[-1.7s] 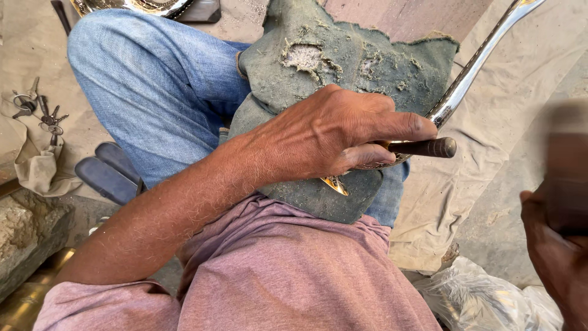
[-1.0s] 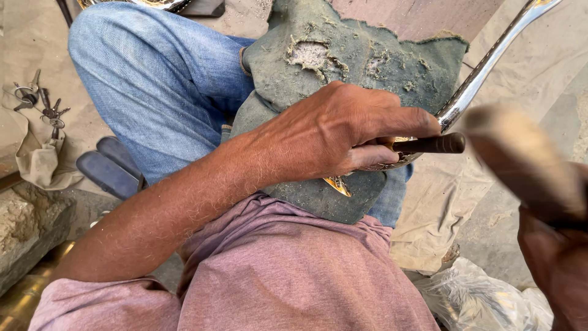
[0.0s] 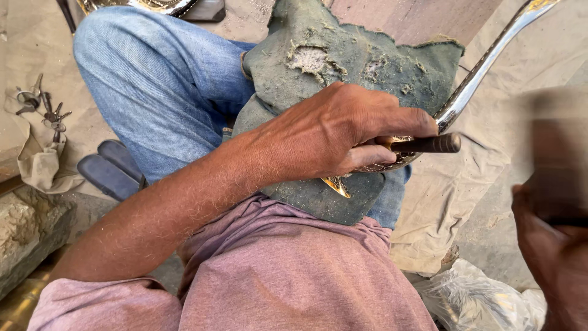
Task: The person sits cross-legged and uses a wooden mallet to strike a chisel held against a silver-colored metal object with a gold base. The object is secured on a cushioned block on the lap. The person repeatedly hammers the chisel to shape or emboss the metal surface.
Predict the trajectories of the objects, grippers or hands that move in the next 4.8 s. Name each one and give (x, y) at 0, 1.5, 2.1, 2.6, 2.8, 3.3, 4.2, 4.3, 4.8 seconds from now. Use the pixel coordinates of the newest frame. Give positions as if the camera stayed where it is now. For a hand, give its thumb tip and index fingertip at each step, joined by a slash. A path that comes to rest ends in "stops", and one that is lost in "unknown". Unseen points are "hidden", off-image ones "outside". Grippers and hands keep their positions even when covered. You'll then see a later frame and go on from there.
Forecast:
wooden mallet: (559, 161) (533, 172) (545, 167) (580, 204) (557, 165) (569, 223) (580, 217) (562, 237) (501, 208)
dark metal chisel: (425, 144) (425, 142) (428, 144) (423, 145) (418, 146) (424, 130) (425, 150) (439, 169) (444, 182)
silver swan figurine with gold base: (415, 154) (412, 154) (410, 155) (407, 157) (405, 158) (410, 150) (410, 159) (435, 129) (430, 141)
left hand: (391, 165)/(431, 129) (387, 164)/(425, 131) (399, 165)/(439, 132) (392, 164)/(435, 130) (392, 163)/(432, 131) (394, 158)/(433, 111) (400, 168)/(443, 135) (414, 178)/(459, 154) (407, 168)/(458, 169)
right hand: (519, 194)/(534, 196) (526, 199)/(541, 196) (545, 186)/(561, 179) (541, 197)/(553, 188) (545, 201)/(555, 203) (559, 205)/(562, 203) (537, 210)/(547, 216) (518, 213)/(539, 216) (479, 231)/(503, 229)

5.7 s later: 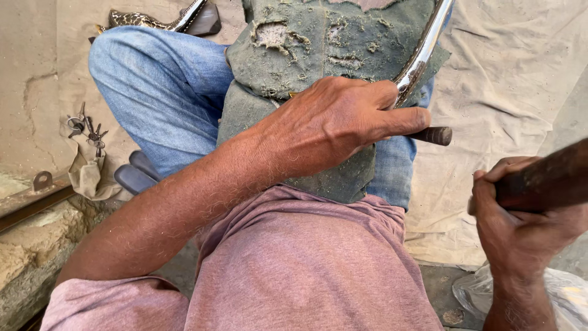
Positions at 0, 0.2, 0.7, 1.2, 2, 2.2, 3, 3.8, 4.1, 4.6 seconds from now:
wooden mallet: (544, 182) (550, 168) (515, 156) (553, 186) (558, 187) (554, 168) (547, 170) (553, 176) (541, 183) (501, 176)
dark metal chisel: (425, 134) (425, 132) (425, 133) (427, 130) (424, 128) (424, 129) (422, 133) (413, 135) (411, 140) (412, 140)
left hand: (383, 125)/(431, 116) (381, 124)/(434, 111) (380, 121)/(432, 112) (380, 122)/(426, 110) (389, 130)/(428, 110) (389, 131)/(425, 114) (377, 122)/(437, 115) (374, 130)/(430, 120) (374, 129)/(421, 125) (377, 130)/(423, 125)
right hand: (489, 183)/(507, 184) (483, 168)/(500, 173) (491, 175)/(515, 169) (489, 174)/(516, 165) (495, 178)/(520, 168) (493, 180)/(514, 169) (503, 191)/(524, 187) (493, 190)/(517, 186) (502, 197)/(527, 195) (492, 189)/(510, 190)

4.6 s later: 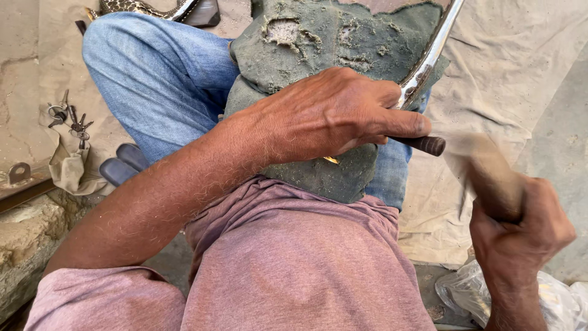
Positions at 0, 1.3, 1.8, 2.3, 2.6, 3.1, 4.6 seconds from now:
wooden mallet: (492, 179) (525, 238) (547, 178) outside outside (546, 145) outside
dark metal chisel: (418, 143) (362, 61) (396, 71) (410, 89) (409, 83) (417, 94) (415, 85)
silver swan figurine with gold base: (404, 97) (388, 102) (397, 98) (394, 109) stops
left hand: (383, 131)/(430, 129) (359, 100)/(381, 54) (376, 103)/(396, 54) (383, 118)/(409, 66) (386, 116)/(409, 61) (391, 123)/(418, 74) (390, 120)/(415, 67)
right hand: (482, 192)/(500, 193) (442, 205)/(466, 203) (467, 182)/(492, 173) (557, 158)/(569, 158) (573, 177)/(580, 171) (587, 189)/(587, 172) (546, 169)/(554, 167)

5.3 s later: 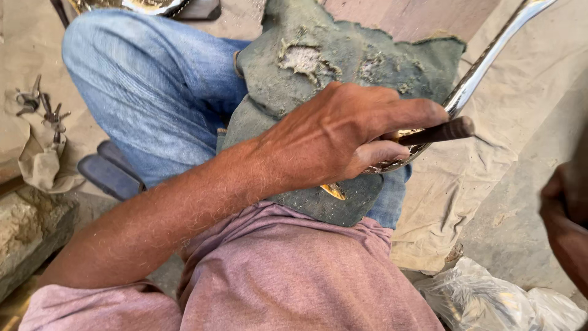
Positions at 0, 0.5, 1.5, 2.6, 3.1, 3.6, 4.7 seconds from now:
wooden mallet: (578, 179) (544, 137) (572, 100) hidden (574, 205) (531, 150) (531, 150)
left hand: (401, 161)/(436, 113) (402, 164)/(440, 118) (406, 153)/(440, 102) (404, 155)/(432, 113) (403, 156)/(441, 107) (402, 158)/(436, 116) (401, 156)/(436, 115)
right hand: (538, 190)/(543, 186) (528, 183)/(537, 190) (542, 168)/(553, 142) unknown

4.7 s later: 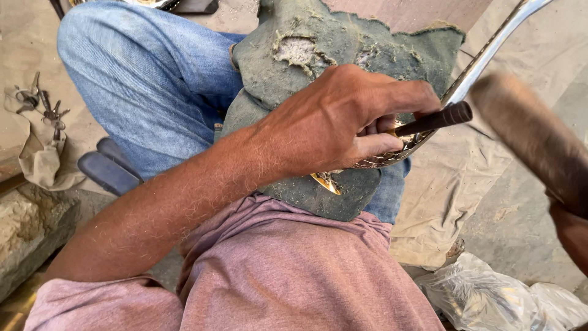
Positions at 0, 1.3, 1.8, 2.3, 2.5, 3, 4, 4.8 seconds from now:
wooden mallet: (533, 143) (568, 229) outside (584, 231) (574, 121) (569, 207) (556, 139) (570, 138)
dark metal chisel: (433, 121) (426, 117) (432, 121) (432, 126) (440, 105) (433, 102) (443, 120) (445, 119)
silver swan figurine with gold base: (413, 142) (410, 141) (412, 143) (412, 145) (423, 135) (417, 137) stops
left hand: (398, 149)/(433, 106) (398, 151)/(433, 108) (397, 143)/(434, 106) (402, 149)/(432, 115) (405, 142)/(447, 95) (404, 141)/(428, 97) (408, 150)/(451, 105) (409, 148)/(457, 100)
right hand: (545, 188)/(553, 174) (551, 196)/(553, 203) (561, 192)/(571, 209) (553, 186)/(573, 180) (539, 189)/(567, 183) (527, 199)/(536, 200) (515, 199)/(535, 192) (511, 201)/(531, 205)

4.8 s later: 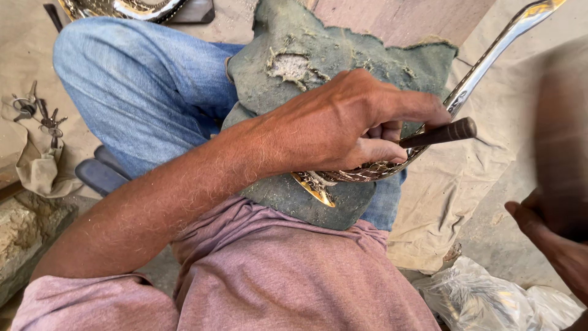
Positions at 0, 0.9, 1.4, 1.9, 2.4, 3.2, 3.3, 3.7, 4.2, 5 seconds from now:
wooden mallet: (563, 147) (572, 150) (573, 145) (566, 109) (580, 226) (561, 111) (570, 226) (574, 192) (552, 133) (549, 119)
dark metal chisel: (437, 134) (435, 130) (438, 126) (426, 101) (431, 109) (432, 112) stops
left hand: (402, 162)/(448, 116) (400, 158)/(443, 115) (404, 157)/(444, 111) (401, 140)/(426, 96) (404, 147)/(434, 98) (402, 147)/(430, 104) (402, 144)/(429, 104) (400, 151)/(427, 108) (405, 148)/(435, 100) (405, 152)/(435, 101)
right hand: (506, 208)/(525, 212) (509, 206)/(541, 187) (517, 201)/(534, 201) (519, 193)/(529, 205) (533, 181)/(546, 198) (515, 173)/(542, 198) (521, 174)/(544, 202) (521, 177)/(536, 201) (534, 178)/(544, 197) (526, 188)/(544, 205)

